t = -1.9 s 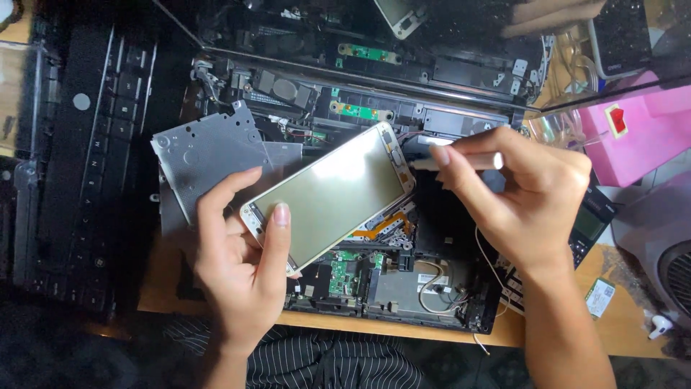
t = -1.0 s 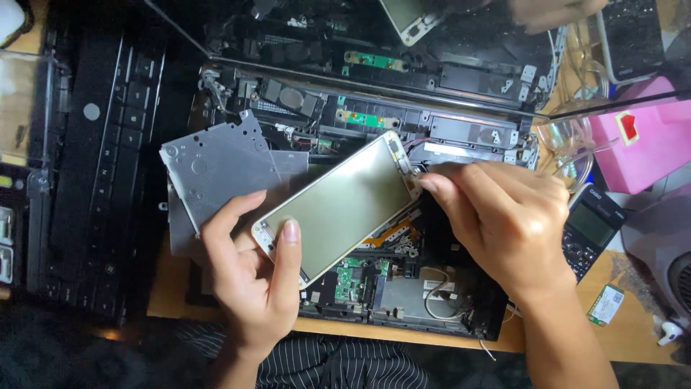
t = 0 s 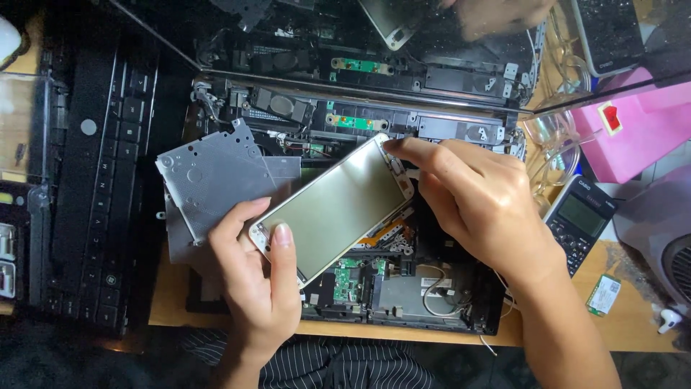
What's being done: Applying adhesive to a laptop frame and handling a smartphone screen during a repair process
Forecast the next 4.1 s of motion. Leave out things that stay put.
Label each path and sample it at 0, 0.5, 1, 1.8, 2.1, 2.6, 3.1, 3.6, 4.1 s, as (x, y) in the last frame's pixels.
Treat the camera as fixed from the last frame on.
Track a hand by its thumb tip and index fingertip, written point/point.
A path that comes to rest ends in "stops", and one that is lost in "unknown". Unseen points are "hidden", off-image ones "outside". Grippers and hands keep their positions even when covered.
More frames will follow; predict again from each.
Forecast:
silver pen-shaped precision screwdriver: (417, 175) (453, 170) (445, 177) (441, 193) (458, 177) (454, 176) (449, 174) (427, 178) (431, 177)
right hand: (431, 161)/(398, 147) (417, 160)/(406, 128) (429, 174)/(427, 123) (429, 181)/(427, 179) (437, 168)/(431, 152) (432, 173)/(435, 170) (438, 168)/(436, 133) (443, 166)/(431, 151) (446, 173)/(428, 151)

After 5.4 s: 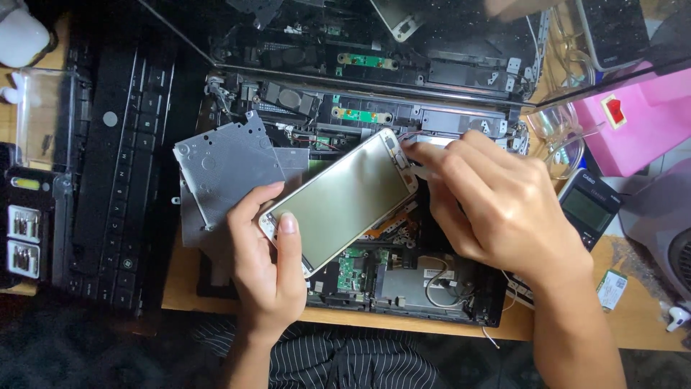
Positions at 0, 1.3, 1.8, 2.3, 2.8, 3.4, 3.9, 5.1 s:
silver pen-shaped precision screwdriver: (428, 174) (444, 176) (450, 175) (448, 166) (456, 166) (455, 177) (465, 182) (471, 166)
left hand: (285, 223)/(274, 189) (286, 223)/(279, 189) (284, 227)/(277, 192) (284, 227)/(283, 193) (284, 226)/(284, 195) (288, 233)/(300, 208) (299, 244)/(303, 221) (312, 240)/(286, 209)
right hand: (446, 170)/(419, 149) (444, 178)/(433, 151) (435, 171)/(444, 164) (431, 170)/(431, 156) (431, 153)/(441, 148) (429, 176)/(439, 177) (429, 168)/(448, 178) (451, 152)/(453, 146)

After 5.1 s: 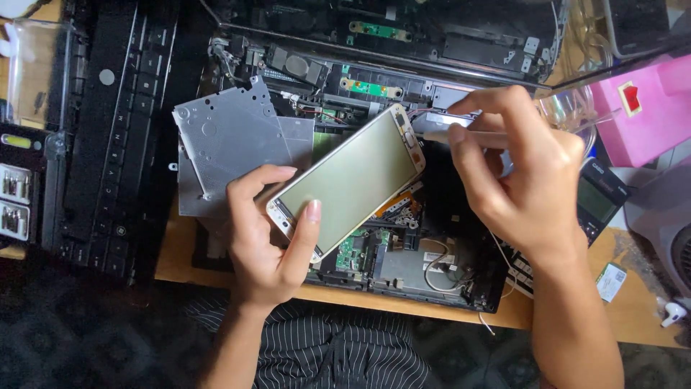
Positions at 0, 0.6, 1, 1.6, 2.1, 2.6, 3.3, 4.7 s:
silver pen-shaped precision screwdriver: (483, 139) (477, 143) (481, 132) (470, 133) (474, 142) (475, 124) (468, 132) (461, 147)
left hand: (312, 209)/(287, 176) (310, 214)/(307, 186) (309, 213)/(305, 198) (307, 214)/(303, 203) (308, 210)/(307, 202) stops
right hand: (462, 123)/(465, 117) (451, 127)/(445, 119) (454, 123)/(471, 74) (442, 122)/(455, 100) (451, 134)/(473, 63) (463, 125)/(462, 92) (476, 137)/(447, 113) (468, 147)/(443, 134)

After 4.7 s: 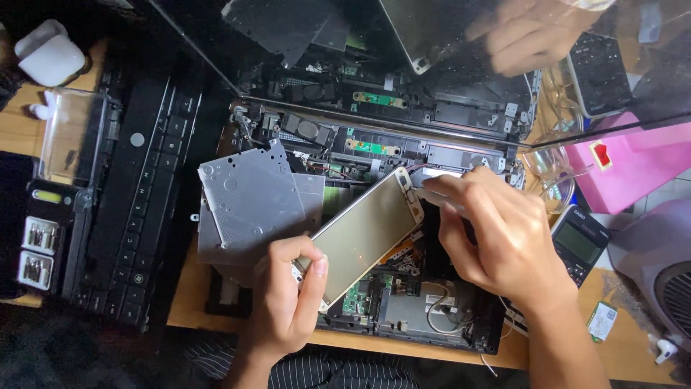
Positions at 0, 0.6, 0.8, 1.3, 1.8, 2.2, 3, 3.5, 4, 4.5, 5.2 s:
white-framed smartphone: (357, 239) (361, 242) (365, 245) (370, 243) (362, 240) (363, 242) (361, 241) (363, 242) (368, 242) (368, 246) (353, 253)
silver pen-shaped precision screwdriver: (452, 204) (433, 197) (467, 203) (479, 202) (472, 201) (480, 203) (476, 198) (474, 200) (478, 201) (489, 204) (476, 213)
left hand: (317, 265)/(316, 257) (319, 269)/(320, 260) (325, 283)/(330, 271) (334, 287)/(334, 288) (323, 276)/(321, 267) (325, 277)/(322, 270) (323, 277)/(321, 267) (325, 279)/(323, 271) (327, 284)/(333, 282) (334, 284)/(340, 308) (305, 287)/(295, 288)
right hand: (459, 205)/(436, 193) (442, 208)/(447, 206) (449, 205)/(456, 213) (463, 192)/(464, 207) (448, 208)/(460, 197) (452, 199)/(459, 198) (449, 190)/(458, 186) (446, 192)/(453, 191) (453, 192)/(461, 192) (466, 183)/(474, 206) (457, 205)/(463, 191)

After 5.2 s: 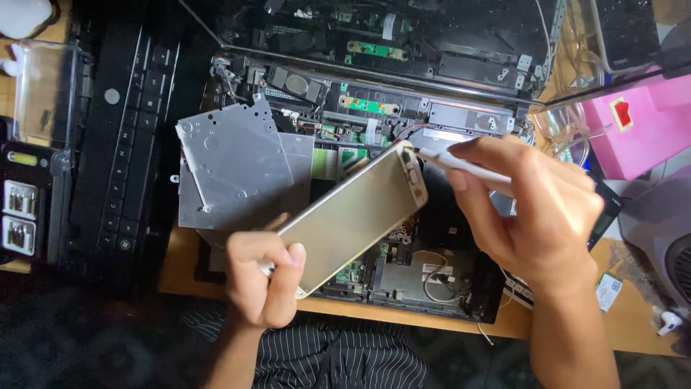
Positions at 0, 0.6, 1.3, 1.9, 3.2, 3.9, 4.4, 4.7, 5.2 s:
white-framed smartphone: (347, 219) (333, 206) stops
silver pen-shaped precision screwdriver: (480, 173) (443, 162) (398, 161) (396, 162) (426, 161) (427, 159) (428, 157) (432, 156) (441, 154)
left hand: (295, 254)/(284, 254) (290, 199)/(277, 164) (410, 221)/(403, 174) (416, 228)/(403, 177) stops
right hand: (460, 164)/(467, 149) (410, 174)/(445, 164) (425, 165)/(428, 155) (410, 153)/(450, 166) (409, 163)/(397, 137) (408, 167)/(384, 152) (414, 160)/(390, 133) (398, 160)/(406, 134) (399, 154)/(406, 139)

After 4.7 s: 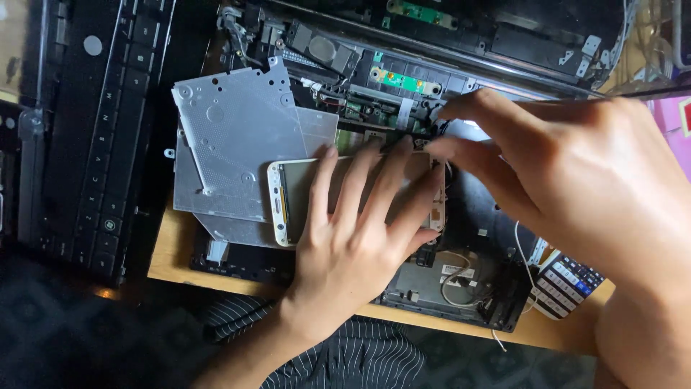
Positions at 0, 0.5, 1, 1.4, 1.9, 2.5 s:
silver pen-shaped precision screwdriver: (486, 146) (499, 145) (514, 145) (526, 144) (588, 117) (575, 107)
left hand: (447, 224)/(439, 169) (446, 226)/(438, 170) (447, 227)/(439, 167) (447, 224)/(439, 170) (442, 230)/(441, 167) (449, 230)/(443, 153)
right hand: (443, 148)/(456, 117) (444, 141)/(453, 122) (451, 145)/(450, 127) (508, 143)/(470, 116) (587, 100)/(573, 72) (577, 91)/(572, 61)

